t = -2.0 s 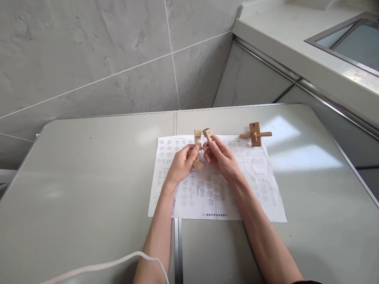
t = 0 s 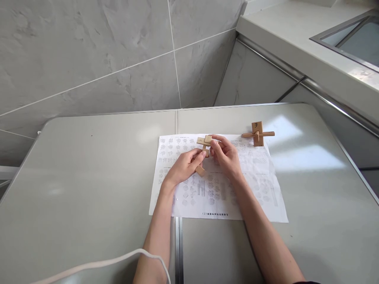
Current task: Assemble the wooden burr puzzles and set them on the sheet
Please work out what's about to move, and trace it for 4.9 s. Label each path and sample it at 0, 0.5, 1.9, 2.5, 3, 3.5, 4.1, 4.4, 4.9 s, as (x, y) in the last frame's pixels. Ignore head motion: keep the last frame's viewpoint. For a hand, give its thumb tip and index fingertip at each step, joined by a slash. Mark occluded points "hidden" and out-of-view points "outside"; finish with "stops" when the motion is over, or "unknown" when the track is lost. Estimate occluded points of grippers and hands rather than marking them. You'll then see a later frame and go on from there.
notched wooden puzzle bar: (206, 146) (200, 142) (195, 136) (201, 139) (205, 139) (207, 140) (205, 141) stops
pale notched wooden puzzle bar: (207, 143) (200, 137) (196, 132) (201, 135) (205, 135) (207, 136) (206, 137) (207, 139) (206, 141)
wooden puzzle bar marked 2: (200, 170) (200, 170) (204, 139) (208, 141) (212, 141) (215, 142) (209, 142) stops
left hand: (208, 152)/(204, 165) (202, 146)/(202, 156) (197, 141)/(201, 150) (202, 144)/(208, 155) (207, 145)/(210, 156) (209, 147)/(211, 156) (208, 147)/(209, 156) (209, 149)/(210, 157) (208, 151)/(209, 159)
right hand: (212, 140)/(208, 138) (217, 137)/(211, 137) (213, 139)/(208, 143) (211, 141)/(211, 147) (212, 142)/(216, 144) (214, 143)/(219, 147) (212, 140)/(211, 149) (212, 140)/(208, 153) (212, 141)/(212, 142)

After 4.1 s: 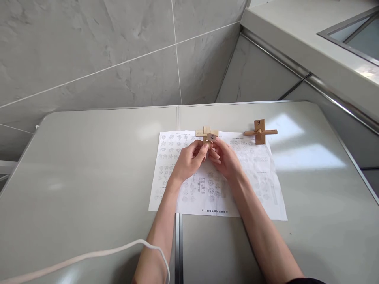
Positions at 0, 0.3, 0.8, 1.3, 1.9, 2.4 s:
notched wooden puzzle bar: (207, 138) (208, 139) (208, 140) (209, 138) (239, 126) (243, 129)
pale notched wooden puzzle bar: (207, 133) (208, 135) (208, 137) (208, 137) (238, 126) (242, 129)
wooden puzzle bar marked 2: (211, 139) (210, 140) (209, 140) (211, 139) (240, 126) (245, 129)
left hand: (209, 144)/(210, 153) (211, 146)/(211, 154) (210, 147)/(209, 156) (209, 144)/(208, 151) (203, 140)/(203, 147) (205, 143)/(204, 148)
right hand: (213, 136)/(212, 146) (214, 137)/(209, 150) (213, 137)/(213, 139) (217, 135)/(215, 150) (237, 129)/(234, 134) (240, 129)/(234, 133)

